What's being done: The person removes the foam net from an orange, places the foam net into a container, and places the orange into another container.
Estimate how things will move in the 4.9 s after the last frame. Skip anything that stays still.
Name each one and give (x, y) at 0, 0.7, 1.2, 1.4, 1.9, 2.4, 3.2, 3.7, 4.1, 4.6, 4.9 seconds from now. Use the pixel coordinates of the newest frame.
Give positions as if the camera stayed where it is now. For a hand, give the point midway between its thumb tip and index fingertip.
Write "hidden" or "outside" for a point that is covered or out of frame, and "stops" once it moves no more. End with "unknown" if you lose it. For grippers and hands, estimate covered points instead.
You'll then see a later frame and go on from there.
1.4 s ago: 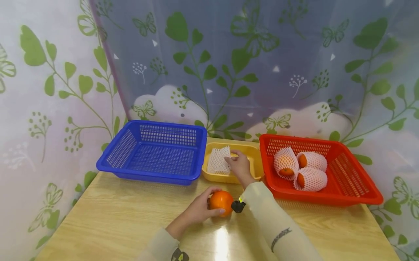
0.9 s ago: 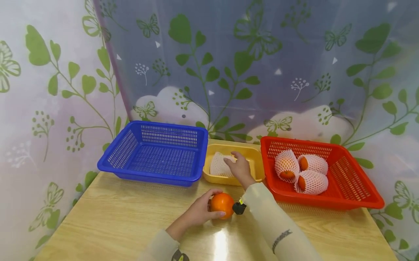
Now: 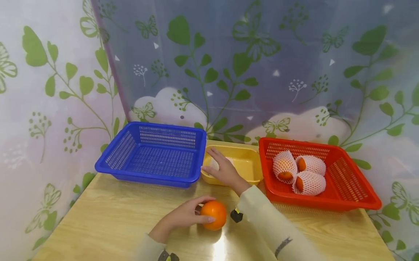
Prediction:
orange: (213, 215) (182, 196) (162, 165) (154, 155) (148, 150) (144, 158) (146, 163) (147, 164) hidden hidden hidden
left hand: (215, 205) (182, 183) (161, 155) (156, 146) (154, 147) (151, 155) (153, 160) (155, 160) (147, 158) (147, 159) (149, 155)
right hand: (205, 157) (198, 164) stops

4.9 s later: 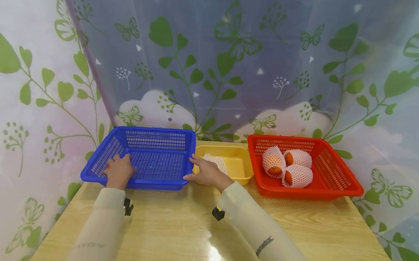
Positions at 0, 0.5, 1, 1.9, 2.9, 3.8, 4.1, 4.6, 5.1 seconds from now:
orange: (297, 176) (297, 176) (297, 176) (297, 176) (294, 176) (292, 177) (292, 176) (292, 173) (290, 170)
white foam net: (300, 176) (300, 176) (300, 176) (300, 176) (296, 174) (292, 177) (292, 177) (292, 174) (292, 171)
left hand: (137, 160) (138, 154) (153, 150) (214, 158) (259, 176) (259, 178) unknown
right hand: (188, 165) (189, 165) (192, 169) (253, 165) (287, 171) (288, 174) (288, 173) (285, 169) (286, 167)

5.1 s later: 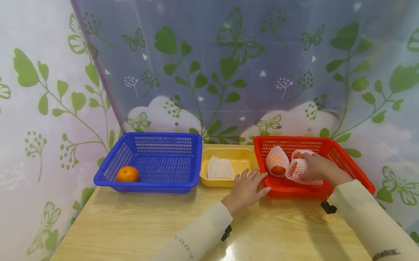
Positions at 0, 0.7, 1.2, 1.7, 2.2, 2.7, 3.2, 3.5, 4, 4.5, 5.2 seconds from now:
orange: (297, 170) (283, 167) (255, 175) (239, 189) (230, 205) (229, 207) (229, 208) (230, 208) (229, 208) stops
white foam net: (299, 170) (284, 170) (255, 179) (239, 193) (231, 208) (229, 210) (230, 210) (231, 210) (230, 209) (229, 208) (228, 206)
left hand: (266, 179) (264, 168) (243, 165) (231, 184) (226, 194) (225, 196) (225, 196) (225, 196) (225, 193) (226, 194) (222, 192)
right hand: (293, 167) (280, 163) (254, 168) (239, 185) (229, 198) (229, 199) (231, 195) (231, 195) (231, 195) (231, 193) (227, 195)

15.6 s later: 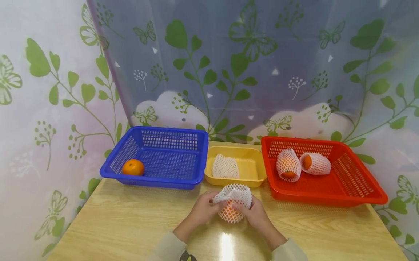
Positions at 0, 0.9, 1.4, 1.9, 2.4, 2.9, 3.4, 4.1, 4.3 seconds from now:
white foam net: (234, 201) (232, 200) (232, 198) (231, 197) (230, 195) (230, 195) (232, 195) (233, 192) (232, 191)

